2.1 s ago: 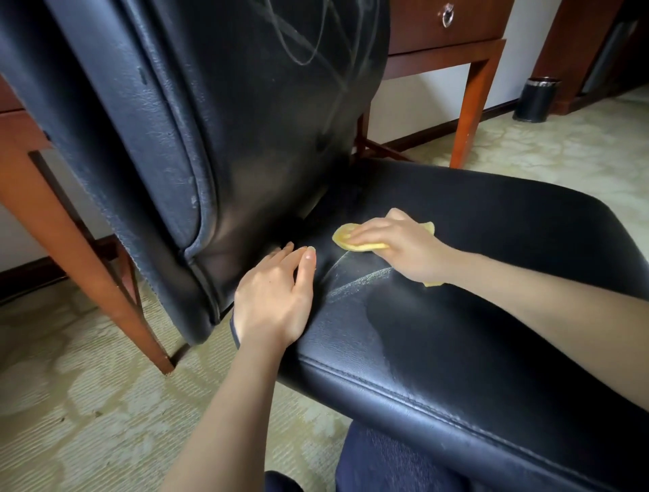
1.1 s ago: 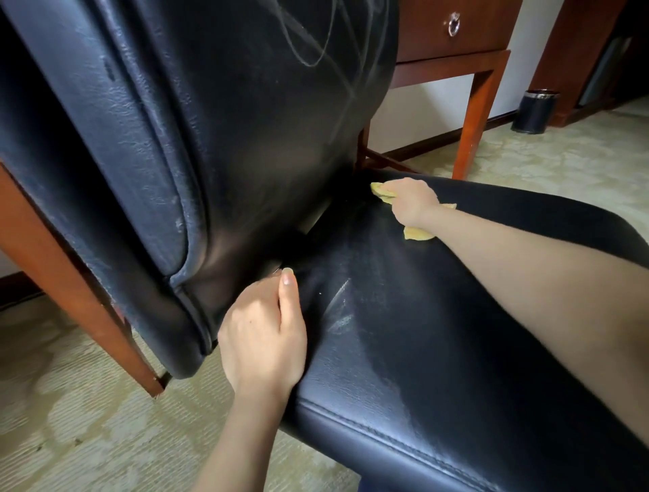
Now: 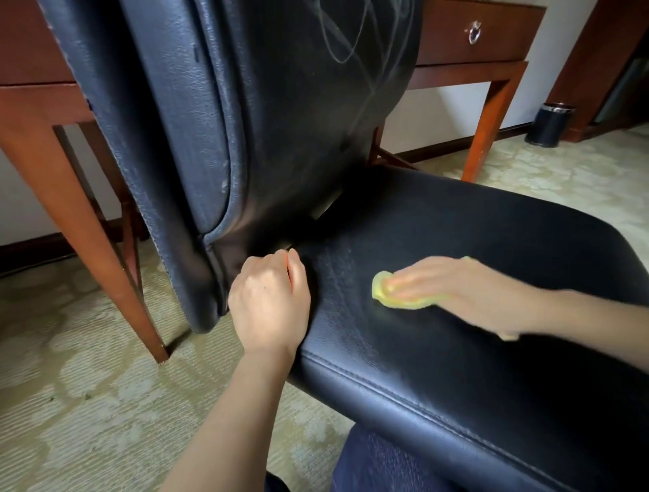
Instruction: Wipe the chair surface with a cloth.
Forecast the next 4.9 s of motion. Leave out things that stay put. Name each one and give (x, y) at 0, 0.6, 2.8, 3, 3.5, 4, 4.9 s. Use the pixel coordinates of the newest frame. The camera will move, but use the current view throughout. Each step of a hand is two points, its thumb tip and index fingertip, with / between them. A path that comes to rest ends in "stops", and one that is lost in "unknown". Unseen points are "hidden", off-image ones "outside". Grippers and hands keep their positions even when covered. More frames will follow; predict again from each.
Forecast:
yellow cloth: (403, 292) (365, 220) (375, 355) (320, 295) (282, 264) (361, 351) (290, 283)
left hand: (282, 253)/(287, 279) (281, 249)/(290, 271) (299, 370)/(253, 303) (307, 369)/(245, 297) (326, 366)/(239, 297) (273, 364)/(244, 299) (290, 366)/(261, 295)
right hand: (422, 296)/(383, 297) (365, 225)/(347, 220) (410, 360)/(372, 380) (351, 293)/(313, 296) (302, 265)/(255, 264) (396, 336)/(343, 364) (314, 283)/(264, 287)

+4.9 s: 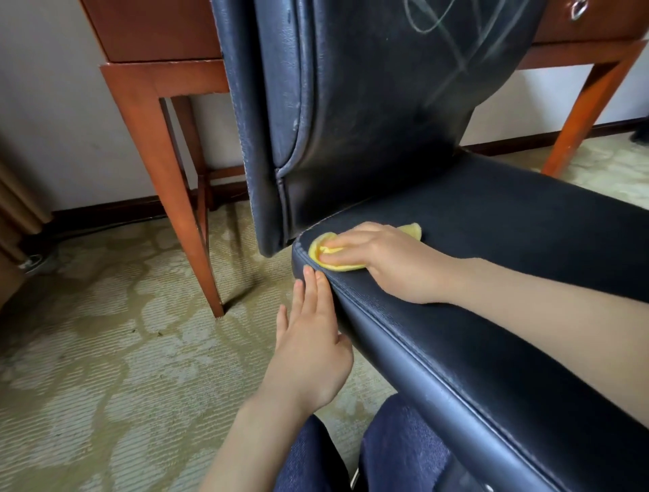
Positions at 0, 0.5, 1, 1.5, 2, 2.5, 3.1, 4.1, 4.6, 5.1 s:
yellow cloth: (343, 252) (395, 266) (451, 281) (470, 214) (484, 394) (629, 310) (487, 243) outside (625, 248) (595, 346)
black leather swivel chair: (406, 208) (417, 206) (421, 198) (425, 201) (451, 205) (484, 212) (487, 205) (536, 215) (560, 226) (583, 238)
left hand: (334, 326)/(315, 258) (328, 327)/(313, 258) (362, 302)/(337, 248) (386, 287)/(345, 249) (403, 283)/(362, 249) (531, 384)/(398, 291) (452, 340)/(377, 267) (552, 397)/(428, 293) unknown

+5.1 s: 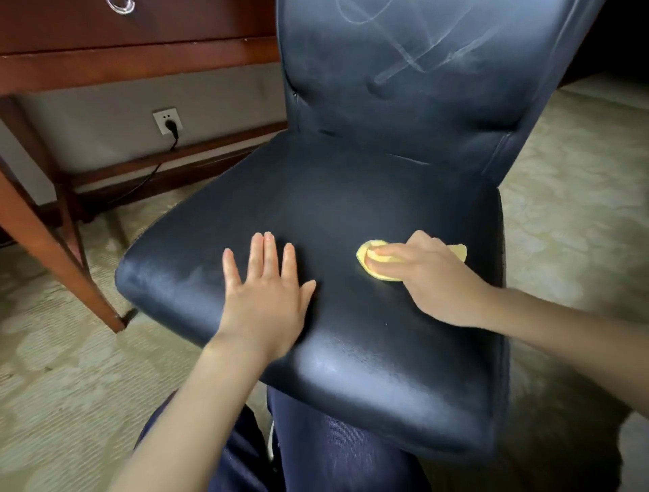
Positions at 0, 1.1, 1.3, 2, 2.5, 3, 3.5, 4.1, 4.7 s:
yellow cloth: (387, 261) (497, 216) (493, 214) (415, 295) (478, 216) (443, 196) (508, 243) (476, 301) (381, 384)
black leather swivel chair: (370, 188) (387, 200) (388, 200) (399, 202) (409, 200) stops
left hand: (311, 273)/(286, 233) (332, 298)/(301, 251) (333, 299)/(302, 251) (345, 273)/(320, 226) (368, 280)/(336, 229) (363, 286)/(337, 229) (360, 284)/(333, 233) stops
right hand: (417, 268)/(368, 260) (520, 223)/(483, 206) (514, 226)/(480, 207) (464, 334)/(409, 312) (478, 202)/(469, 197) (436, 182)/(428, 180) (503, 221)/(497, 218) (493, 311)/(472, 265) (377, 393)/(361, 365)

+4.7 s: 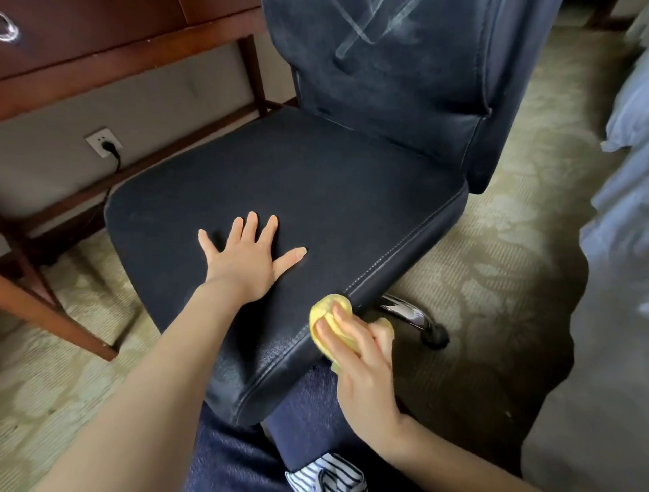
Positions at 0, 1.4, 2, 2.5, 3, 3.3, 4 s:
yellow cloth: (338, 328) (298, 371) (365, 220) (213, 64) outside hidden hidden
left hand: (301, 249)/(272, 213) (301, 247)/(271, 213) (305, 247)/(276, 211) (198, 52)/(193, 43) outside unknown
right hand: (337, 336)/(316, 316) (286, 377)/(262, 381) (353, 171)/(339, 160) (205, 10)/outside outside unknown

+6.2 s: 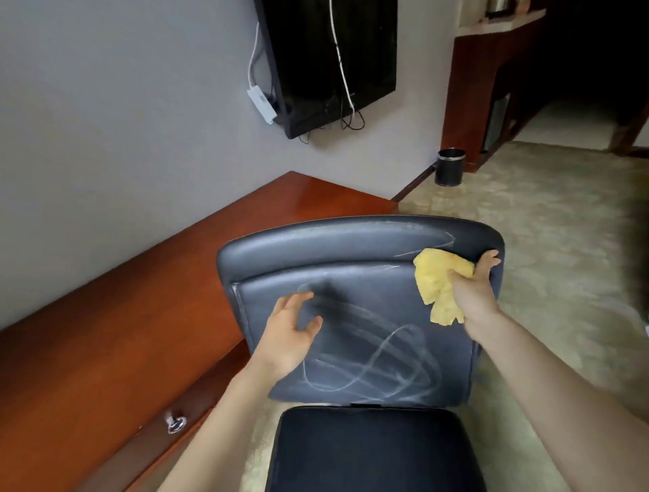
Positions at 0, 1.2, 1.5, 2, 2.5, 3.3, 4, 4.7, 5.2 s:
yellow cloth: (441, 282) (176, 392) (89, 491) outside outside outside outside (56, 488) (54, 475)
black leather swivel chair: (365, 370) outside outside outside outside outside outside outside outside
left hand: (319, 316)/(315, 290) outside outside unknown
right hand: (452, 268)/(490, 251) (177, 379)/(179, 342) (93, 486)/(92, 427) outside outside outside/(10, 467) outside outside/(57, 467) (48, 487)/(61, 455)

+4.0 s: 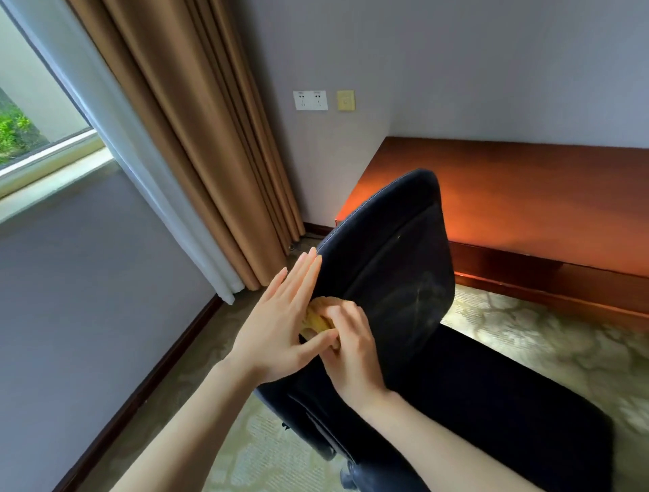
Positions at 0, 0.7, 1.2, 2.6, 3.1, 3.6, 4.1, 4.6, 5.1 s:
yellow cloth: (319, 317) (413, 207) (415, 202) (429, 171) (350, 250) (341, 274) (389, 175) (380, 180) (288, 281)
black leather swivel chair: (411, 360) (404, 334) (405, 325) (397, 316) (396, 329) (410, 332) (400, 316) (384, 323) (376, 368)
left hand: (337, 328)/(321, 253) (328, 334)/(320, 270) (326, 332)/(318, 268) (332, 340)/(326, 272) (331, 330)/(319, 257) (333, 328)/(322, 256) (331, 330)/(321, 259) (322, 329)/(331, 271) (283, 386)/(292, 349)
right hand: (309, 332)/(313, 313) (410, 205)/(418, 200) (412, 203)/(421, 198) (431, 165)/(436, 163) (341, 249)/(346, 242) (335, 274)/(336, 262) (389, 168)/(392, 170) (384, 175)/(384, 174) (282, 290)/(287, 272)

